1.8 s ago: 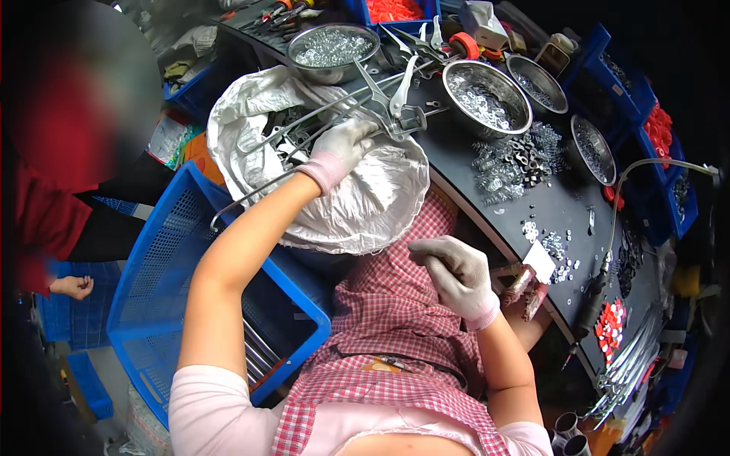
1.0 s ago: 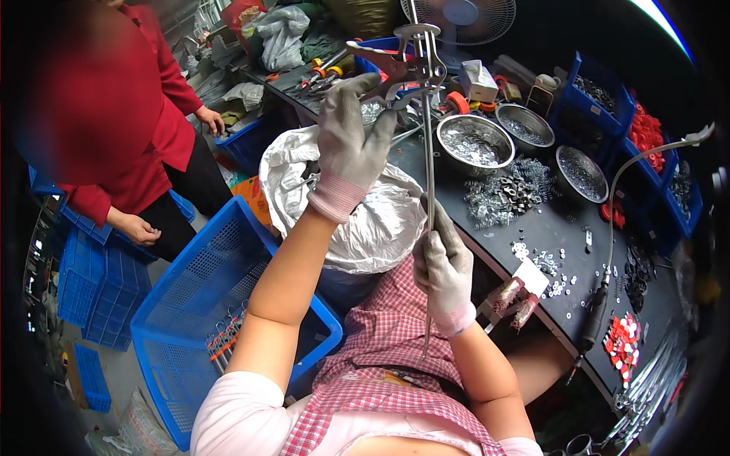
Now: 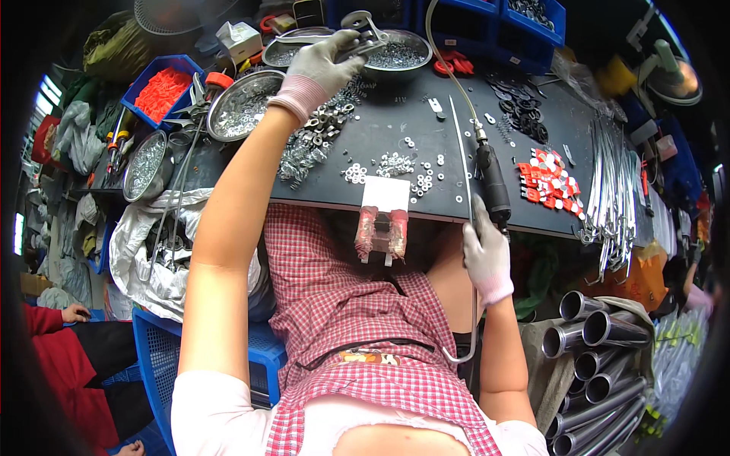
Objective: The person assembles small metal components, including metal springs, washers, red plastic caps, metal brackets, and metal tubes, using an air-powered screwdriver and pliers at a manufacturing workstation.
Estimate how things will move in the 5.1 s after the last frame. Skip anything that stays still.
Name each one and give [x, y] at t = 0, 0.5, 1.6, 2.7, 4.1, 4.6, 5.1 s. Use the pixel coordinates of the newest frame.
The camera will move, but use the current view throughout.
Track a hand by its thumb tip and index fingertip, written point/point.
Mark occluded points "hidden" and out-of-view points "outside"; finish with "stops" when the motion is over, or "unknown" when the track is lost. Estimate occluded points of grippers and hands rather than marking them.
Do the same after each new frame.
metal caulking gun handle frame: [359, 36] [404, 65] [358, 31] [250, 119] [347, 84] [357, 88] [359, 96]
hooked metal rod: [470, 217] [461, 167] stops
small metal spring: hidden hidden hidden [327, 154] [368, 102] [364, 113] [363, 117]
left hand: [360, 60]/[353, 36] [409, 94]/[396, 69] [361, 50]/[345, 12] [253, 142]/[242, 117] [352, 116]/[337, 91] [354, 116]/[347, 93] [354, 122]/[349, 98]
right hand: [469, 227]/[477, 198] [436, 105]/[439, 113] [407, 107]/[414, 106] [335, 157]/[332, 147] [364, 101]/[362, 104] [372, 134]/[378, 118] [557, 145]/[558, 141]

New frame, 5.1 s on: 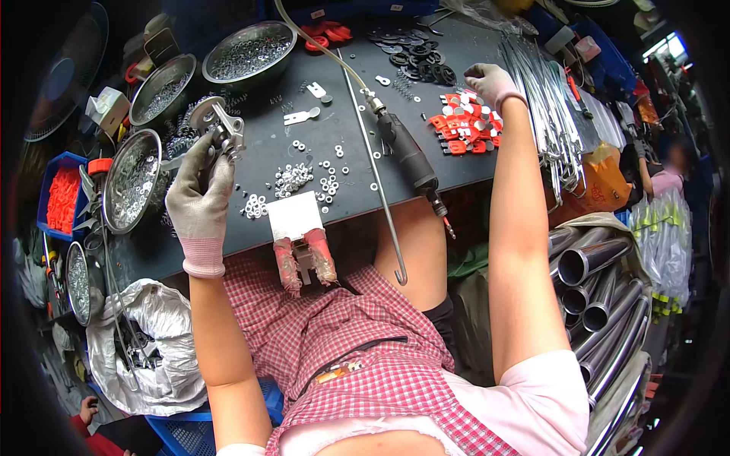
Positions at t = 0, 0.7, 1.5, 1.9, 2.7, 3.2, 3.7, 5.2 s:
metal caulking gun handle frame: [219, 128] [209, 136] [190, 141] [190, 145] [187, 161] [123, 248] [146, 264] [114, 223]
hooked metal rod: [375, 171] [375, 171] [375, 171] [375, 171] [375, 171] [375, 171] [395, 158] [248, 233]
small metal spring: [233, 148] [222, 156] [214, 158] hidden hidden hidden hidden hidden
red-tipped release tab: hidden [477, 83] [229, 185] [218, 189] [213, 185] [150, 276] [170, 291] [135, 235]
left hand: [224, 160]/[211, 134] [213, 164]/[202, 142] [203, 165]/[199, 150] [202, 171]/[196, 156] [224, 205]/[198, 168] [159, 290]/[131, 254] [181, 302]/[150, 270] [147, 254]/[116, 228]
right hand: [465, 80]/[465, 75] [467, 85]/[473, 85] [227, 181]/[233, 165] [220, 180]/[217, 174] [212, 179]/[216, 169] [281, 126]/[280, 122] [378, 134]/[378, 127] [329, 282]/[291, 259]

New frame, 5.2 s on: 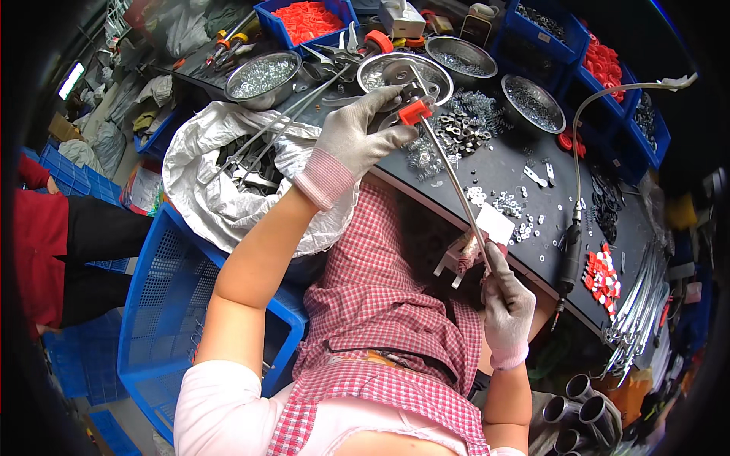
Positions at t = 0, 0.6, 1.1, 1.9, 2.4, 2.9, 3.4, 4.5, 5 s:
metal caulking gun handle frame: [411, 88] [424, 102] [425, 104] [451, 139] [503, 155] [555, 166] [672, 170] [632, 242] [633, 238]
hooked metal rod: [465, 205] [472, 225] [479, 225] [473, 239] [512, 235] [517, 349] [634, 297] [617, 309] [617, 306]
red-tipped release tab: [414, 113] [425, 133] [429, 132] [452, 172] [503, 197] [585, 192] [673, 187] [635, 258] [636, 255]
caulking gun handle with hooked rod: [351, 57] [351, 57] [351, 57] [351, 57] [351, 57] [351, 57] [351, 57] [319, 15] [654, 208]
round red plastic cap: [379, 41] [379, 41] [379, 41] [379, 41] [379, 41] [379, 41] [379, 41] outside [425, 43]
left hand: [414, 133]/[397, 91] [428, 153]/[413, 109] [433, 153]/[416, 108] [452, 191]/[444, 139] [492, 217]/[496, 158] [465, 8]/outside [453, 111]/[461, 105] [304, 30]/[301, 28] [568, 114]/[582, 132]
right hand: [487, 285]/[490, 247] [496, 307]/[495, 273] [496, 306]/[496, 273] [473, 291]/[476, 258] [509, 224]/[504, 206] [587, 206]/[569, 191] [675, 188]/[669, 190] [644, 256]/[650, 258] [666, 129]/[630, 94]

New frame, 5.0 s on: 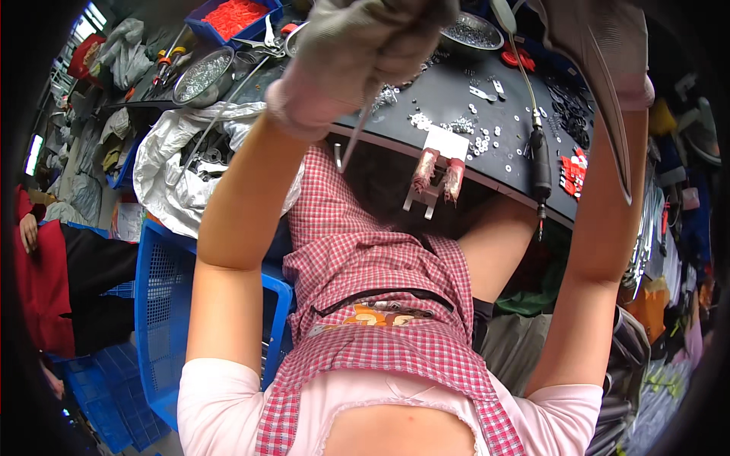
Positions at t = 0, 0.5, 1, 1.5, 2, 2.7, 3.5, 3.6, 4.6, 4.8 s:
caulking gun handle with hooked rod: [576, 57] [485, 177] [434, 207] [429, 203] [429, 203] [431, 222] [429, 216] [429, 216] [433, 219] [434, 221]
round red plastic cap: [327, 1] [499, 116] [446, 169] [448, 161] [448, 161] [446, 177] stops
round metal disc: hidden [495, 119] [440, 174] stops
black air screwdriver: [540, 162] [540, 162] [540, 162] [543, 156] [561, 154] [537, 148] [485, 114] [484, 113] [498, 111] [525, 131]
left hand: outside/[436, 1] [461, 156]/[466, 156] [455, 176]/[445, 130] [491, 142]/[510, 115] [572, 119]/[577, 108] [460, 216]/[439, 134] [465, 210]/[439, 125] [465, 208]/[440, 126] [468, 211]/[440, 130] [467, 210]/[440, 132]
right hand: outside [510, 137]/[510, 83] [457, 188]/[484, 130] [531, 168]/[555, 152] [538, 150]/[552, 137] [579, 167]/[549, 111] [514, 133]/[494, 86] [510, 135]/[493, 83] [515, 113]/[514, 58] [541, 132]/[532, 92]

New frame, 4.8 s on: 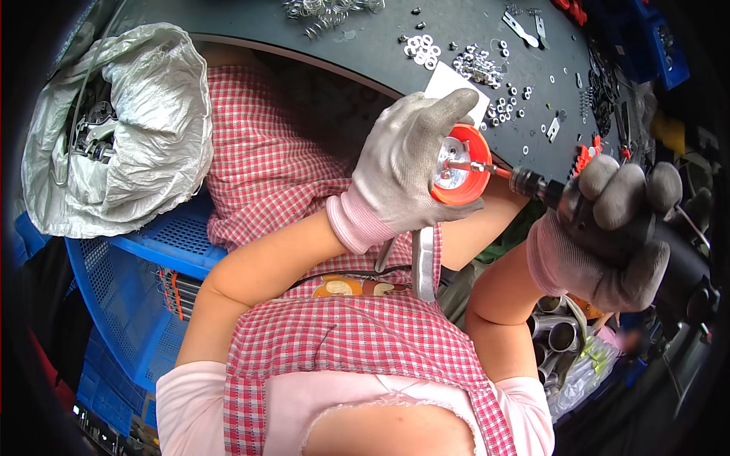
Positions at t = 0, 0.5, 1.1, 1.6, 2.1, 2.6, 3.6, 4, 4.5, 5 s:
caulking gun handle with hooked rod: [425, 239] [423, 238] [423, 237] [426, 239] [421, 234] [424, 235] [441, 175] stops
round red plastic cap: [456, 164] [459, 164] [460, 164] [464, 167] [456, 157] [459, 158] [565, 128] [568, 19] hidden hidden
round metal disc: [451, 163] [451, 163] [453, 163] [456, 166] [448, 158] [455, 159] [541, 118] outside [478, 3] [478, 3]
black air screwdriver: [633, 245] [608, 239] [602, 267] [617, 225] [600, 212] [620, 215] [639, 235] [627, 242] [614, 231] [601, 208]
left hand: [467, 201]/[472, 91] [470, 192]/[474, 89] [474, 195]/[476, 94] [480, 195]/[478, 95] [470, 191]/[469, 96] [474, 188]/[473, 98] [536, 161]/[572, 59] [473, 23]/outside outside unknown
right hand: [646, 264]/[664, 168] [619, 278]/[673, 190] [603, 295]/[637, 204] [618, 223]/[626, 127] [613, 190]/[608, 133] [616, 195]/[639, 133] [664, 248]/[665, 198] [649, 253]/[651, 209] [633, 234]/[632, 199] [625, 214]/[626, 183]

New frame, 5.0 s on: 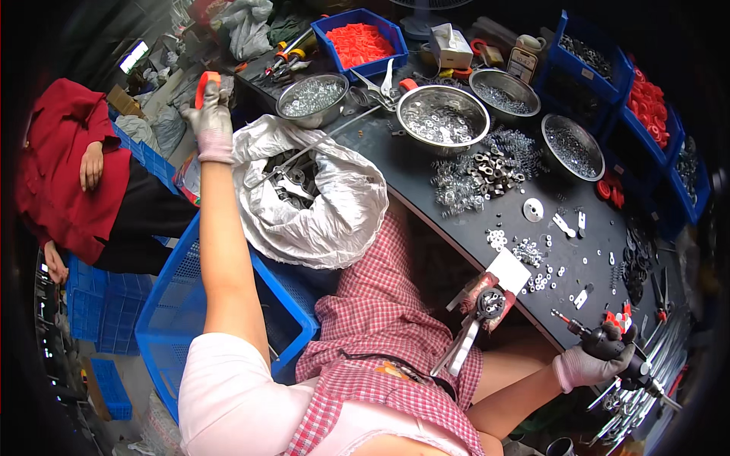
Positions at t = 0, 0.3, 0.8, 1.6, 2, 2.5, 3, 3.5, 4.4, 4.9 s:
caulking gun handle with hooked rod: [487, 308] [487, 308] [487, 308] [460, 333] [286, 221] [282, 8] [344, 92] [383, 139] stops
round red plastic cap: [208, 89] [156, 138] [55, 176] [55, 176] [55, 176] [55, 176] [55, 176] [55, 176] [55, 176] hidden
black air screwdriver: [610, 351] [614, 348] [598, 361] [588, 387] [587, 386] [599, 363] [601, 360] [596, 340] [594, 361] [588, 403]
caulking gun handle with hooked rod: [386, 98] [386, 98] [386, 98] [386, 98] [386, 98] [386, 98] [386, 98] [386, 98] [258, 81] [501, 212]
left hand: [211, 83]/[187, 93] [159, 134]/[137, 151] [187, 121]/[193, 105] [493, 312]/[486, 315] [234, 86]/[277, 109] outside [306, 84]/[313, 79] [357, 133]/[357, 133] outside/[289, 6] [512, 225]/[529, 218]
right hand: [630, 349]/[634, 326] [629, 345]/[636, 322] [617, 357]/[621, 333] [605, 384]/[614, 359] [605, 382]/[609, 355] [610, 357]/[611, 335] [614, 352]/[614, 328] [602, 336]/[609, 318] [611, 353]/[610, 329] [607, 399]/[622, 379]

